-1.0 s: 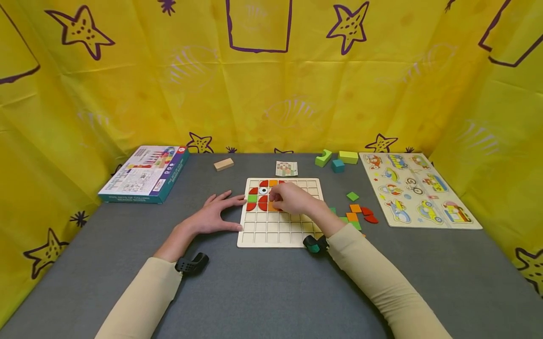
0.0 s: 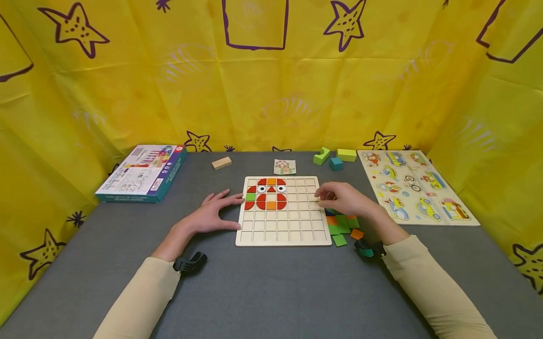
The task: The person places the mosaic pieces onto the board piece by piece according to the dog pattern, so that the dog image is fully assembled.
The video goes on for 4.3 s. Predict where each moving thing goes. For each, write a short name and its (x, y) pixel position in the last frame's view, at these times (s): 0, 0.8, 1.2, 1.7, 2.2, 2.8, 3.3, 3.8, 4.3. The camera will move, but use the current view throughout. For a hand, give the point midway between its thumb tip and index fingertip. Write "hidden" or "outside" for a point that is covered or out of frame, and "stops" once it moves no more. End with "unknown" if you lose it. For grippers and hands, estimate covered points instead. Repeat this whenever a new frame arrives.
green square tile: (341, 219) (341, 219) (341, 219) (341, 219) (342, 219) (319, 211) (278, 214) (271, 216) (271, 214)
right hand: (315, 202) (346, 217) (346, 217) (338, 221) (340, 218) (316, 208) (273, 211) (266, 214) (291, 207)

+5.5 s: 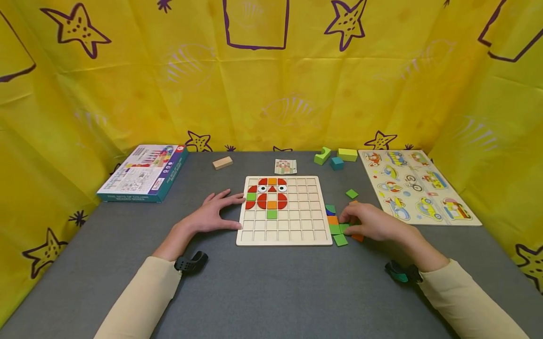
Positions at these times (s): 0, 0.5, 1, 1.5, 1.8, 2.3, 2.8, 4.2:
green square tile: (344, 228) (344, 225) (301, 226) (274, 222) stops
right hand: (340, 231) (340, 224) (298, 225) (269, 220) (267, 223) (284, 221) (324, 231) (327, 241)

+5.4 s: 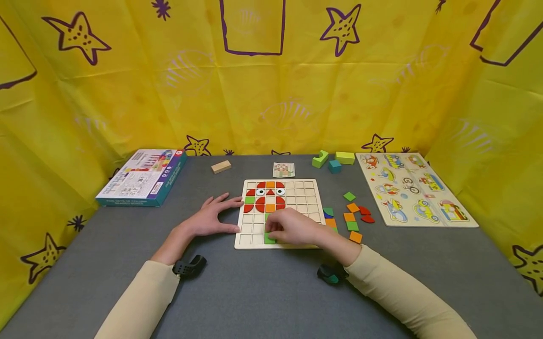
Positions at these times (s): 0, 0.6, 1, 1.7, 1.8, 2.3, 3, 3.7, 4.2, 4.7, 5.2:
green square tile: (352, 226) hidden hidden (351, 225) (351, 226) (353, 227) (353, 229) (344, 234) stops
orange square tile: (330, 222) (330, 222) (330, 222) (330, 222) (330, 222) (330, 222) (330, 222) (330, 222) (331, 223) (331, 226) (303, 216)
right hand: (264, 238) (292, 225) (323, 220) (347, 229) (347, 228) (348, 230) (348, 228) (340, 228) (326, 225) (327, 228) (297, 215)

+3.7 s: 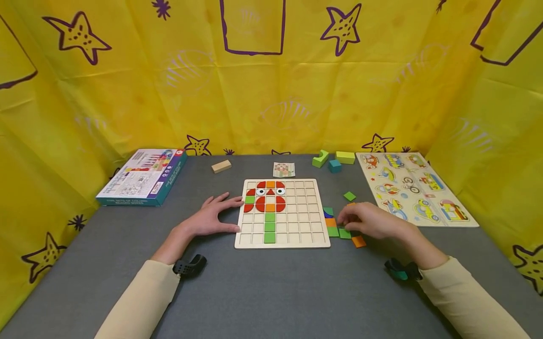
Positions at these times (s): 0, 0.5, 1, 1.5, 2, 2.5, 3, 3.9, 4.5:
orange square tile: (331, 223) (331, 223) (331, 226) (303, 216) (282, 215) stops
orange square tile: (349, 216) (349, 216) (349, 216) (349, 216) (349, 216) (349, 216) (349, 216) (342, 214) (291, 222)
right hand: (340, 228) (327, 225) (327, 228) (297, 214) (276, 214) (283, 212) (329, 205) (337, 213) (286, 220)

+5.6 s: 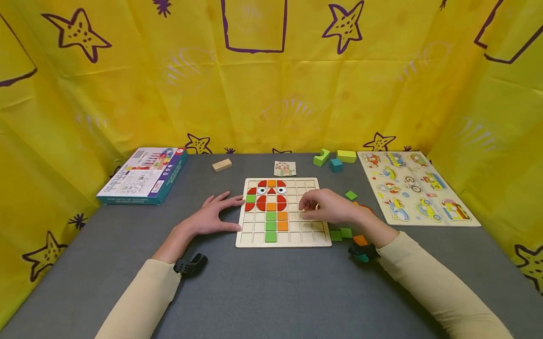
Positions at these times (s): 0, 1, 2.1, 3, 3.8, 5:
orange square tile: (360, 240) (360, 241) (315, 216) (293, 216) stops
right hand: (299, 216) (354, 241) (309, 214) (287, 217) (328, 201) (347, 207)

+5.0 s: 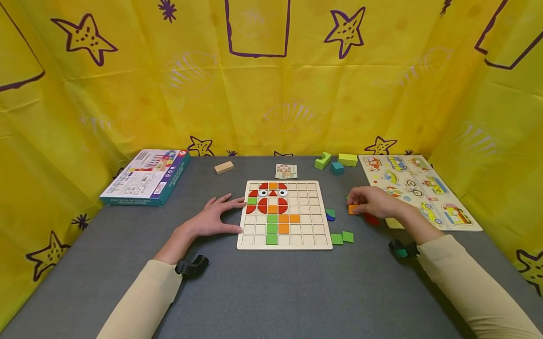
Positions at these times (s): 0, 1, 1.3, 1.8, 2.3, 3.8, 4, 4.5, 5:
orange square tile: (353, 209) (303, 218) (297, 225) stops
teal quarter-circle tile: (331, 213) (331, 213) (331, 213) (331, 213) (331, 213) (331, 213) (331, 212) (329, 207) (319, 208)
right hand: (349, 209) (300, 218) (292, 225) (291, 228) (318, 204) (331, 214) (330, 215) (329, 208) (313, 207)

